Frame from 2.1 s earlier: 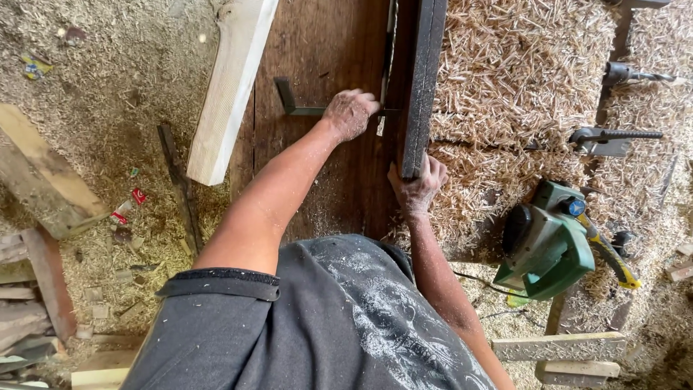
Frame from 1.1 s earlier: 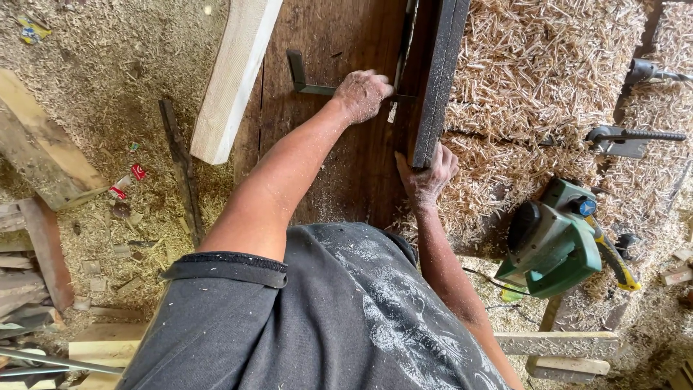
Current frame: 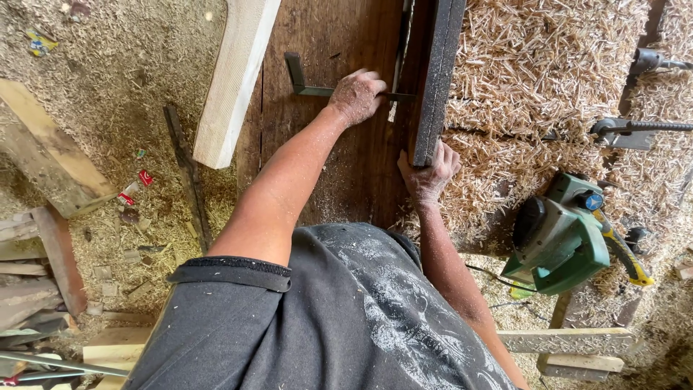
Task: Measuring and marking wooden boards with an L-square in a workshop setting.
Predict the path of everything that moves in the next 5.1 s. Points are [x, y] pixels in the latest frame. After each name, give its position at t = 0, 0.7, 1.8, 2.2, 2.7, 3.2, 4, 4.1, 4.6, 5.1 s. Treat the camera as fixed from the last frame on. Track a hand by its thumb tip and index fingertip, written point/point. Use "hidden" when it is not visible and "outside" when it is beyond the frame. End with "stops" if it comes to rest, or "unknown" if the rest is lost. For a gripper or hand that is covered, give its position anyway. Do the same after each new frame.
metal L-square with black handle: [322, 92] [322, 93] [322, 93] [323, 93] [323, 92] [323, 93] [326, 116] stops
dark wooden saw fence: [441, 65] [441, 67] [442, 66] [445, 55] [444, 55] [443, 57] [449, 30] [452, 19] outside outside
metal clamp screw with rod handle: [650, 126] [650, 126] [650, 126] [650, 126] [650, 126] [650, 126] [650, 126] [650, 126] [638, 134] [656, 136]
left hand: [377, 100]/[379, 93] [376, 101]/[380, 94] [377, 101]/[380, 94] [378, 101]/[382, 95] [377, 101]/[381, 94] [377, 101]/[381, 94] [452, 97]/[461, 74] [482, 92]/[489, 49] [480, 102]/[463, 87] [476, 99]/[462, 91]
right hand: [403, 152]/[436, 134] [403, 153]/[434, 135] [403, 153]/[433, 135] [404, 153]/[434, 135] [404, 153]/[435, 134] [404, 153]/[435, 135] [405, 152]/[439, 135] [404, 154]/[440, 136] [628, 149]/[661, 120] [678, 132]/[685, 123]

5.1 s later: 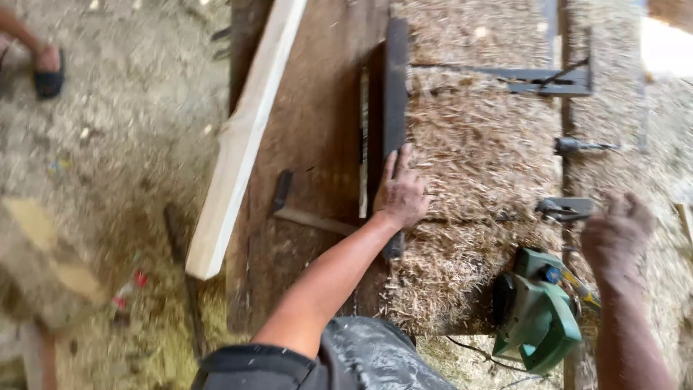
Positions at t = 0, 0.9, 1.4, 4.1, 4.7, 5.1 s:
metal clamp screw with rod handle: [579, 211] [570, 215] [553, 211] [571, 214] stops
metal clamp screw with rod handle: [588, 61] [588, 61] [588, 61] hidden [567, 63] [569, 86]
left hand: [423, 194]/[411, 188] [421, 194]/[408, 185] [419, 194]/[407, 188] [417, 189]/[408, 188] [416, 193]/[406, 194] [338, 195]/[344, 185]
right hand: [594, 208]/[598, 199] [572, 190]/[571, 200] [572, 180]/[577, 179] unknown

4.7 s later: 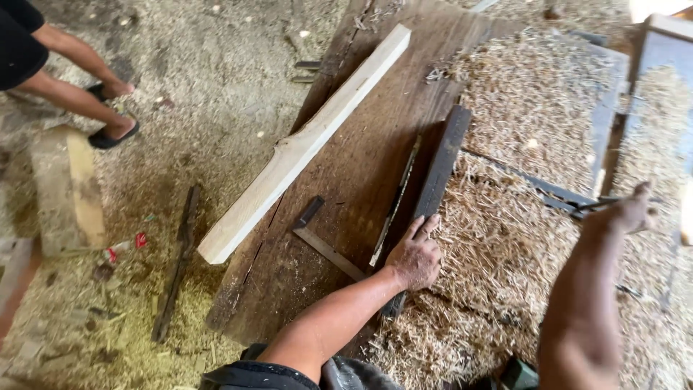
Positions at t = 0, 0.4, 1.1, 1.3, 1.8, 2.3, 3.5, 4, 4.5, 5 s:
metal L-square with black handle: [318, 245] [318, 245] [318, 245] [318, 245] [315, 268] [447, 287] [458, 269] stops
long pale wooden board with a knot: [297, 149] [297, 149] [297, 149] [297, 149] [307, 151] [300, 192] [293, 262] [288, 259] [292, 253] [303, 253]
metal clamp screw with rod handle: [617, 202] [616, 222] [616, 222] [616, 222] [616, 222] hidden hidden hidden hidden hidden
left hand: [437, 264]/[427, 261] [368, 237]/[376, 230] [165, 366]/[171, 364] [191, 286]/[188, 268] [241, 255]/[219, 217] [249, 308]/[221, 275] outside/[222, 358] [242, 387]/[214, 351] [249, 386]/[222, 344] [232, 352]/[238, 341]
right hand: [644, 167]/[664, 174] [372, 326]/[373, 318] [326, 334]/[328, 322] [298, 331]/[315, 325] [278, 327]/[291, 329] [372, 378]/[380, 361] outside outside outside [243, 383]/[265, 357]

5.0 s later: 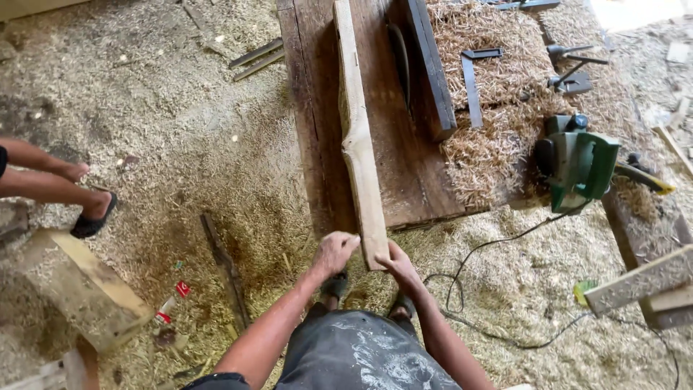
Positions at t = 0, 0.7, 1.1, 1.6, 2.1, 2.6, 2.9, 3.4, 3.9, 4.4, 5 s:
long pale wooden board with a knot: [358, 144] [406, 274] [457, 270] [458, 256] [457, 248] [451, 235] [447, 226] [446, 209] [447, 202] [444, 187] [440, 165]
left hand: [356, 238]/[352, 236] [393, 243]/[374, 223] [451, 226]/[434, 202] [448, 212]/[435, 188] [445, 201]/[432, 178] [440, 190]/[427, 168] [437, 182]/[424, 161] [435, 161]/[421, 142] [458, 228]/[427, 185] [450, 213]/[426, 168] [444, 188]/[421, 146]
right hand: [379, 252]/[377, 241] outside outside [504, 389]/[499, 382] [502, 378]/[497, 372] [485, 374]/[490, 358] [481, 366]/[488, 348] [493, 329]/[484, 330] [494, 319]/[490, 317] [490, 300]/[479, 306] [484, 274]/[477, 277]

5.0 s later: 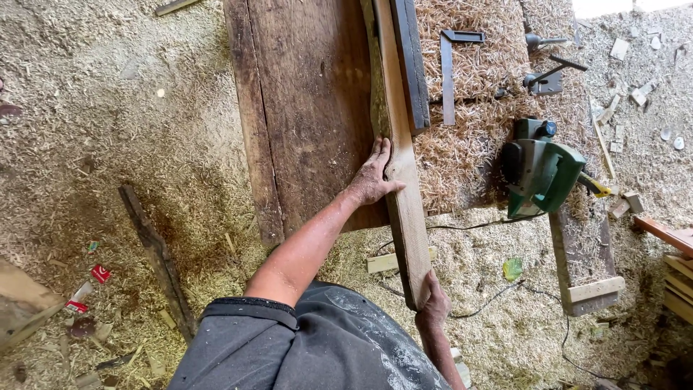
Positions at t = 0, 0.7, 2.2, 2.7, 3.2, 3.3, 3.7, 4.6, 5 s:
long pale wooden board with a knot: [402, 157] [396, 122] [384, 79] [383, 58] [383, 46] [385, 47] [383, 44] [381, 32] [377, 28]
left hand: [404, 187]/[384, 136] [400, 150]/[378, 100] [389, 133]/[367, 114] [386, 101]/[364, 90] [398, 157]/[379, 139] [397, 164]/[378, 145] [401, 155]/[378, 131] [400, 166]/[388, 132] [396, 171]/[386, 137]
right hand: [435, 274]/[427, 274] [428, 247]/[422, 252] [412, 230]/[402, 251] [406, 199]/[398, 221] [408, 189]/[396, 207] [409, 187]/[397, 205] [406, 175]/[396, 188] [406, 149]/[401, 165] [396, 172]/[406, 129]

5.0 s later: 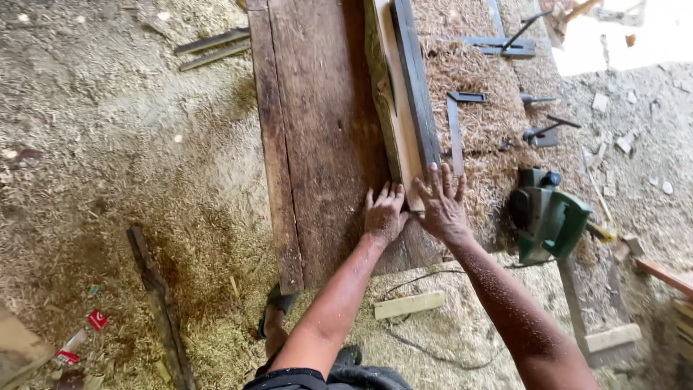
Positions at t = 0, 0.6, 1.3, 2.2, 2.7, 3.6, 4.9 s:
long pale wooden board with a knot: [391, 89] [391, 86] [391, 82] [390, 76] [393, 88] [392, 73] [374, 2]
left hand: [408, 214]/[399, 183] [407, 199]/[395, 167] [333, 164]/[297, 130] [307, 171]/[274, 153] [307, 173]/[276, 154] [306, 176]/[274, 155] [279, 117]/[262, 97]
right hand: [409, 216]/[418, 176] [420, 194]/[419, 171] [405, 182]/[411, 141] [406, 173]/[422, 165] [408, 164]/[419, 152] [396, 145]/[411, 121] [392, 58]/[393, 35]

